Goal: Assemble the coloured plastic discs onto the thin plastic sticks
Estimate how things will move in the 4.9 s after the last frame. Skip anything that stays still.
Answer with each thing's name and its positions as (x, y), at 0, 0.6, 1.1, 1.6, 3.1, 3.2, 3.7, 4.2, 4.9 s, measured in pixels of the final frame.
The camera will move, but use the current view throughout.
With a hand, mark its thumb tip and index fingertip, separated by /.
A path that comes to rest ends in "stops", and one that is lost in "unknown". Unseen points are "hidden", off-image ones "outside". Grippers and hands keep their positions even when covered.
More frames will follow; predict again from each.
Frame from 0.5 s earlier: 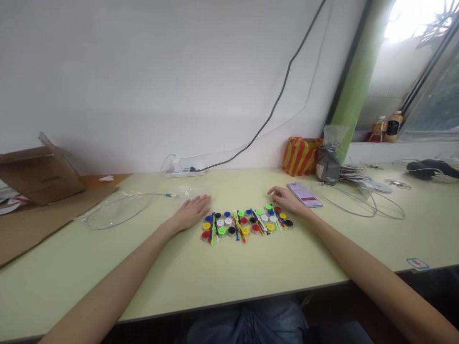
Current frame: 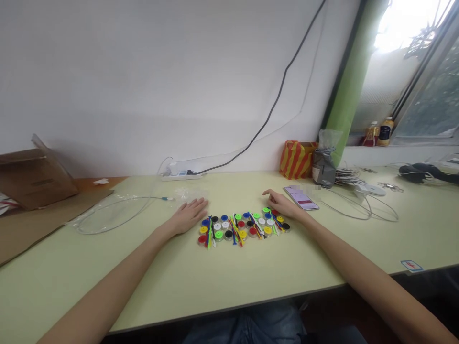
blue plastic disc: (205, 223) (205, 223) (205, 223) hidden hidden hidden hidden hidden (202, 202)
blue plastic stick: (209, 231) (209, 231) (209, 231) (209, 231) (209, 231) (209, 231) (209, 231) (208, 232) (208, 217)
left hand: (206, 213)/(208, 201) (206, 210)/(209, 202) (211, 209)/(217, 207) (206, 221)/(202, 223) (205, 215)/(205, 221) (205, 215)/(205, 220) (204, 216)/(204, 221) (205, 215)/(205, 220) (204, 205)/(204, 208)
right hand: (269, 202)/(263, 196) (266, 195)/(263, 199) (267, 194)/(264, 199) (266, 196)/(263, 197) (207, 224)/(210, 220) (208, 224)/(210, 220) (209, 219)/(209, 217) (210, 226)/(211, 221) (206, 206)/(211, 204)

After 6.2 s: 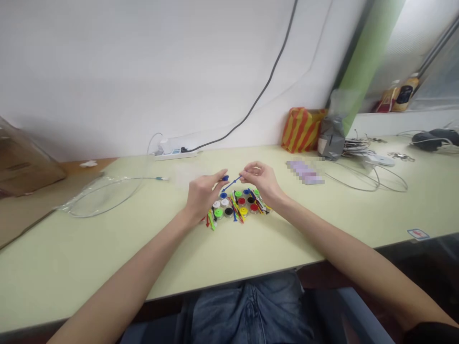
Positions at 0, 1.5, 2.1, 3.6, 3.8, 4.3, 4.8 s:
blue plastic disc: (225, 178) (224, 180) (229, 183) (248, 174) stops
blue plastic stick: (232, 183) (223, 180) (229, 183) (247, 172) stops
left hand: (228, 182)/(229, 172) (234, 179)/(231, 178) (234, 187)/(234, 182) (199, 171)/(209, 161) (202, 183)/(206, 186) (205, 205)/(190, 205) (203, 206)/(190, 206)
right hand: (240, 172)/(248, 170) (236, 180)/(240, 170) (231, 183)/(236, 184) (255, 169)/(250, 169) (254, 173)/(248, 176) (241, 185)/(235, 188) (211, 209)/(212, 213)

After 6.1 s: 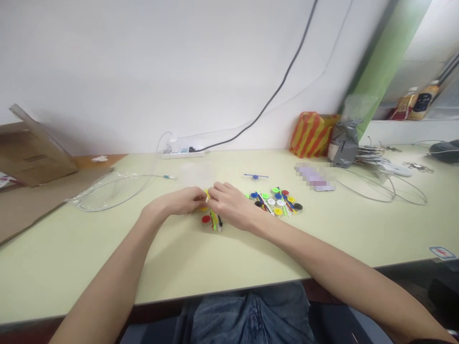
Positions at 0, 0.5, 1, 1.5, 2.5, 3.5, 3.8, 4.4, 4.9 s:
red plastic disc: (206, 219) (206, 218) (207, 218) (208, 189) (207, 173) (210, 176) (209, 175) (220, 177) (240, 184)
red plastic stick: (215, 218) (215, 218) (215, 218) (215, 218) (215, 218) (212, 221) (211, 221) (239, 166) (238, 177)
yellow plastic stick: (209, 199) (233, 181) (235, 173) (241, 166) (210, 231) (215, 224) stops
left hand: (206, 206)/(196, 208) (213, 215)/(206, 213) (207, 218)/(205, 218) (217, 193)/(208, 188) (210, 173)/(210, 168) (211, 177)/(213, 172) (211, 177)/(212, 172) (228, 180)/(225, 174) (249, 189)/(248, 189)
right hand: (214, 202)/(214, 208) (239, 174)/(235, 177) (244, 170)/(239, 173) (245, 166)/(243, 172) (225, 215)/(216, 226) (212, 212)/(213, 216) (211, 213)/(212, 217) (241, 167)/(243, 171) (241, 172)/(242, 180)

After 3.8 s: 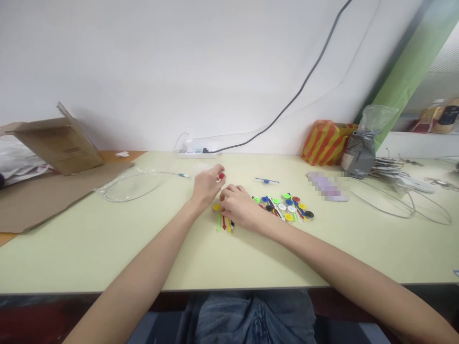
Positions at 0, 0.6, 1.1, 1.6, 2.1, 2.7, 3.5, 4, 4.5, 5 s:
red plastic disc: (222, 176) (233, 178) (257, 186) (249, 184) (253, 181) (255, 179) (253, 179) (251, 179) (251, 179) (266, 163)
red plastic stick: (224, 220) (255, 169) (259, 179) (249, 185) (253, 182) (258, 180) (257, 178) (257, 178) (256, 178) (268, 161)
left hand: (224, 178)/(226, 173) (242, 181)/(239, 175) (263, 191)/(261, 192) (256, 189)/(251, 180) (258, 186)/(255, 179) (256, 178)/(255, 178) (258, 186)/(254, 179) (250, 185)/(252, 176) (249, 184)/(250, 179) (244, 178)/(243, 158)
right hand: (223, 212)/(223, 216) (256, 170)/(257, 174) (256, 174)/(256, 183) (253, 184)/(250, 186) (257, 181)/(255, 183) (257, 180)/(257, 183) (257, 179)/(255, 183) (255, 178)/(253, 183) (254, 178)/(253, 183) (269, 168)/(267, 172)

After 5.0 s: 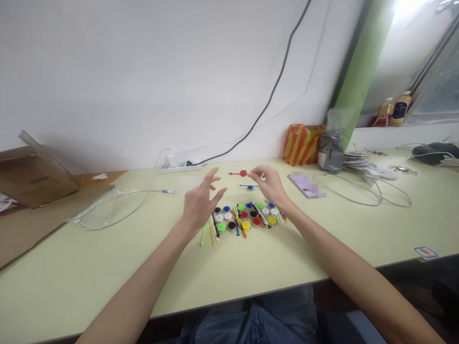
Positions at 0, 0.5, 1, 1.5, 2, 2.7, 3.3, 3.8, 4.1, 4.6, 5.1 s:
red plastic disc: (243, 173) (252, 191) stops
red plastic stick: (242, 173) (251, 191) stops
yellow plastic disc: hidden hidden (200, 222) (200, 222) (198, 211) (207, 205) (196, 196) (196, 192) (208, 200) (216, 204) (218, 204)
yellow plastic stick: (212, 234) (212, 234) (212, 234) (212, 234) (212, 234) (208, 244) (206, 255) (193, 256) (227, 192) (220, 197) (215, 203)
left hand: (225, 190)/(222, 170) (221, 191)/(223, 174) (214, 200)/(219, 202) (207, 211)/(207, 215) (201, 212)/(198, 213) (211, 208)/(216, 206) (198, 197)/(200, 194) (201, 196)/(200, 190) (210, 200)/(212, 195) (217, 208)/(220, 203) (219, 209)/(217, 198)
right hand: (249, 176)/(248, 180) (256, 189)/(259, 194) (255, 187)/(254, 188) (220, 223)/(215, 226) (219, 235)/(213, 239) (216, 239)/(213, 244) (212, 244)/(214, 249) (207, 238)/(204, 246) (228, 194)/(231, 195) (222, 200)/(219, 202) (221, 205)/(224, 204)

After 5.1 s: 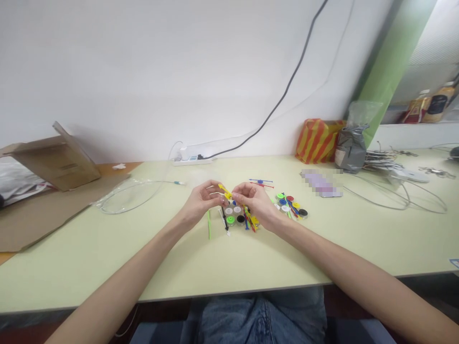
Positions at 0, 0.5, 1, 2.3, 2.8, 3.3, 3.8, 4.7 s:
yellow plastic disc: (227, 195) (226, 195) (228, 196) (226, 195) (225, 195) (261, 172) (260, 186) (264, 185)
yellow plastic stick: (226, 192) (227, 193) (227, 193) (225, 195) (223, 195) (263, 172) (259, 185) (265, 185)
left hand: (228, 201)/(226, 190) (228, 199)/(225, 191) (228, 199)/(225, 192) (230, 201)/(229, 197) (229, 199)/(228, 197) (221, 194)/(223, 177) (220, 196)/(224, 180) (208, 207)/(206, 213)
right hand: (231, 196)/(233, 196) (230, 197)/(232, 198) (231, 195)/(234, 198) (232, 199)/(231, 201) (231, 199)/(223, 196) (262, 173)/(260, 175) (263, 185)/(262, 187) (231, 214)/(230, 217)

